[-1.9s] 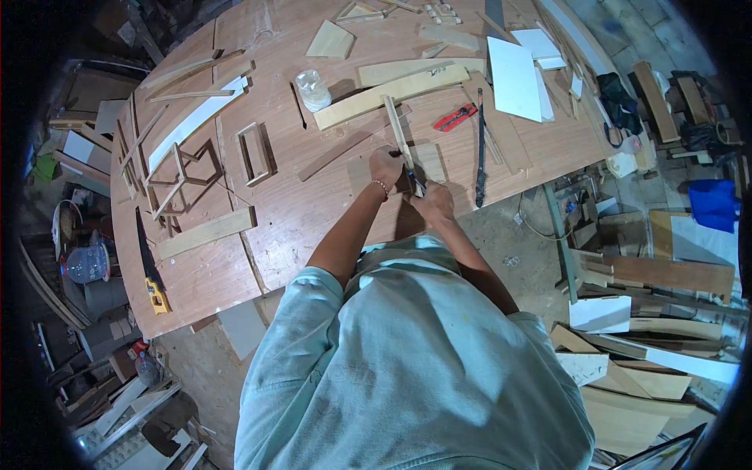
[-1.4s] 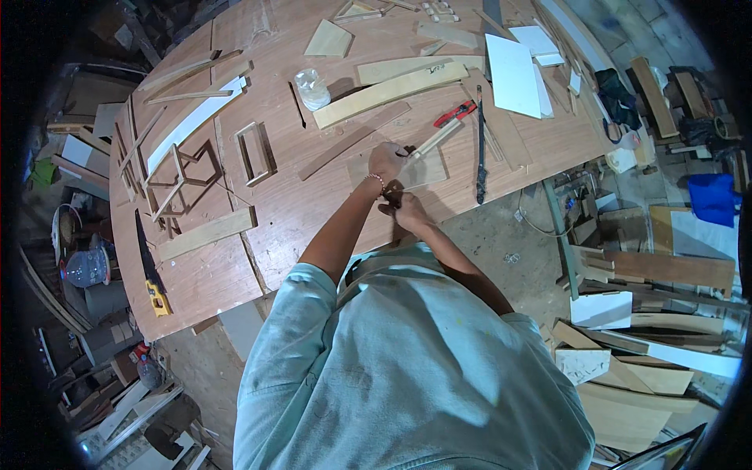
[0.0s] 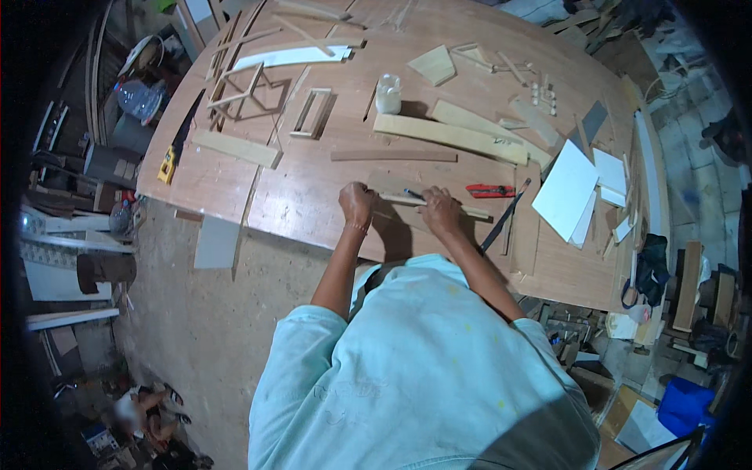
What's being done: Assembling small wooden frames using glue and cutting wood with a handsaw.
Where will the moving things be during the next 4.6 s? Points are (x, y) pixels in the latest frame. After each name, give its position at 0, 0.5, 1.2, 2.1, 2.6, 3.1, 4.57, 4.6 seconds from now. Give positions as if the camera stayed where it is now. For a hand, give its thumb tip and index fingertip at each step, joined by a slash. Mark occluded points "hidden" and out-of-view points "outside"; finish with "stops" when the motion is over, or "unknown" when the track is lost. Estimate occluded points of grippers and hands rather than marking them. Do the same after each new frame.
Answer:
dark blue pen: (417, 196) (416, 197) (419, 197) (421, 196) (425, 198) (431, 201) (443, 210) (442, 210)
left hand: (372, 192)/(366, 194) (364, 190)/(360, 188) (359, 186)/(359, 187) (403, 198)/(404, 186) (414, 206)/(417, 183) (413, 206)/(418, 189) (413, 209)/(419, 202) (413, 208)/(419, 202)

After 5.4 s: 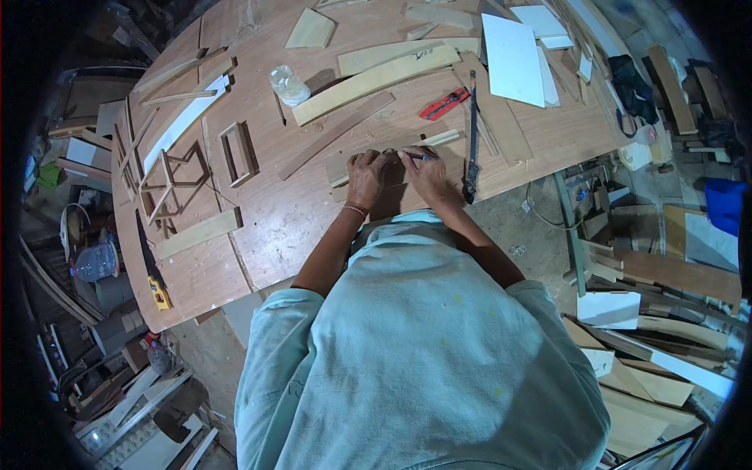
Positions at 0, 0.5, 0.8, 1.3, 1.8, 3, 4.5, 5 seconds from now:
long pale wooden strips: (395, 157) (395, 158) (395, 158) (396, 157) (396, 158) (380, 165) (409, 169) (451, 180)
dark blue pen: (418, 156) (420, 154) (417, 155) (417, 156) (416, 157) (418, 116) (361, 116) (361, 116)
thin black saw blade: (474, 136) (474, 136) (474, 136) (474, 136) (474, 136) (474, 136) (447, 183) (508, 195)
small rectangular plywood board: (388, 166) (388, 166) (388, 166) (388, 166) (388, 166) (388, 166) (395, 184) (431, 191)
left hand: (385, 165)/(391, 156) (383, 168)/(389, 157) (384, 167)/(389, 155) (384, 167)/(389, 156) (385, 167)/(392, 154) (351, 137)/(355, 130) (384, 192)/(386, 173) (426, 182)/(439, 170)
right hand: (402, 155)/(405, 152) (405, 154)/(408, 151) (400, 154)/(403, 150) (399, 155)/(402, 152) (402, 159)/(405, 154) (425, 119)/(419, 102) (427, 193)/(441, 191) (466, 197)/(467, 194)

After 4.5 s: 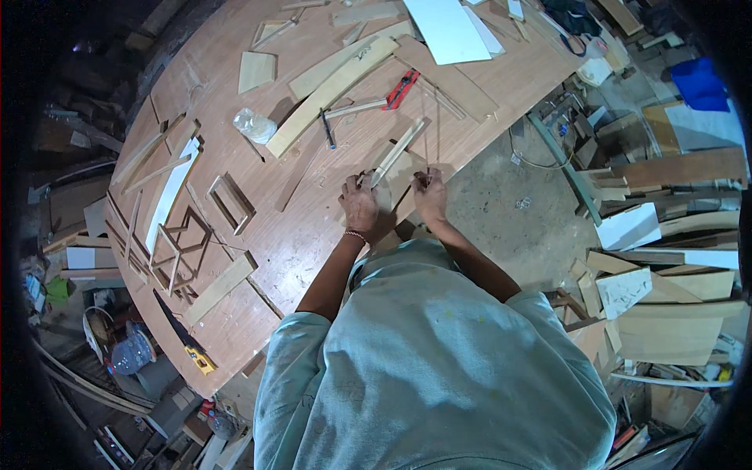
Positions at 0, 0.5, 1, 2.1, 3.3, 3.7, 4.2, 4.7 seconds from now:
long pale wooden strips: (389, 161) (432, 157) (446, 171) (471, 171) (457, 169) (465, 172) stops
thin black saw blade: (425, 159) (484, 148) (495, 149) (519, 174) (488, 156) (520, 186) (491, 158) (492, 173)
small rectangular plywood board: (381, 179) (413, 173) (412, 175) (425, 181) (424, 174) stops
left hand: (375, 190)/(370, 173) (410, 168)/(417, 152) (426, 168)/(440, 159) (445, 173)/(450, 163) (451, 174)/(462, 157) (455, 171)/(460, 164) (457, 166)/(458, 158) (461, 165)/(460, 157)
right hand: (414, 177)/(426, 170) (451, 167)/(452, 165) (464, 183)/(467, 176) (479, 192)/(483, 189) (481, 192)/(487, 183) (490, 200)/(500, 189) (451, 187)/(451, 181) (454, 200)/(465, 191)

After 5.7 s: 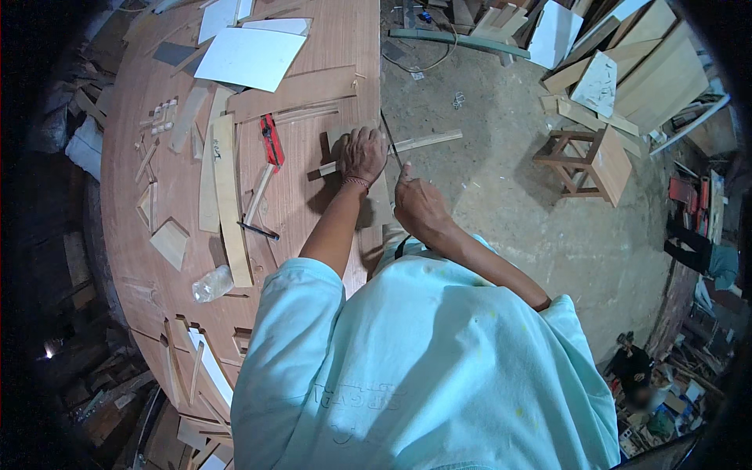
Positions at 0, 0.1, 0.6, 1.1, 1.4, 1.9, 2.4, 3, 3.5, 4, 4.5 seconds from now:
left hand: (383, 138)/(375, 139) (384, 138)/(375, 138) (384, 141)/(375, 140) (381, 159)/(382, 148) (379, 160)/(380, 150) (381, 163)/(383, 153) (385, 162)/(384, 154) (384, 161)/(383, 151) (385, 161)/(387, 147) stops
right hand: (402, 187)/(414, 168) (402, 188)/(413, 167) (402, 190)/(413, 167) (407, 199)/(416, 165) (409, 208)/(415, 169) stops

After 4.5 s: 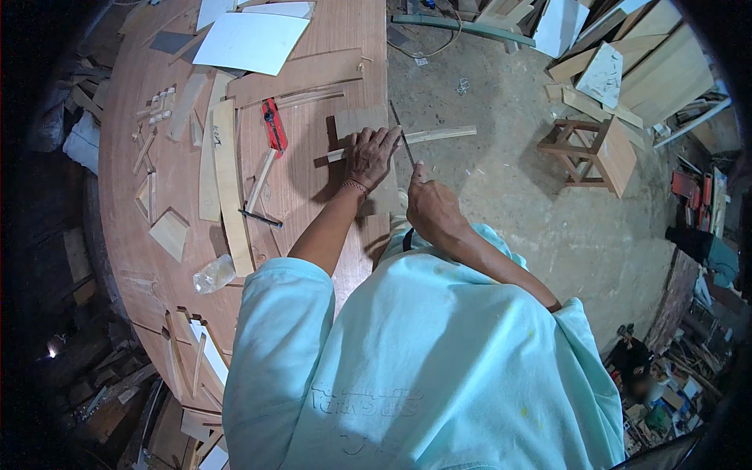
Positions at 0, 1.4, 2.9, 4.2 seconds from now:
right hand: (421, 197)/(428, 162) (415, 178)/(423, 149) (411, 165)/(415, 142) (413, 174)/(419, 145)

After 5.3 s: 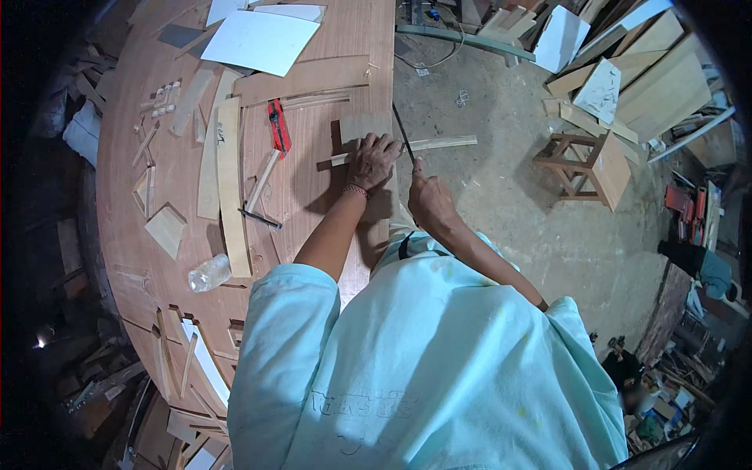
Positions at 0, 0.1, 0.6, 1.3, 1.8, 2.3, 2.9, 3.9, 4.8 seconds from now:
right hand: (420, 187)/(423, 159) (419, 188)/(425, 157) (417, 190)/(425, 158) (417, 187)/(425, 158) (410, 170)/(413, 149) (421, 184)/(427, 154) (417, 182)/(421, 159) stops

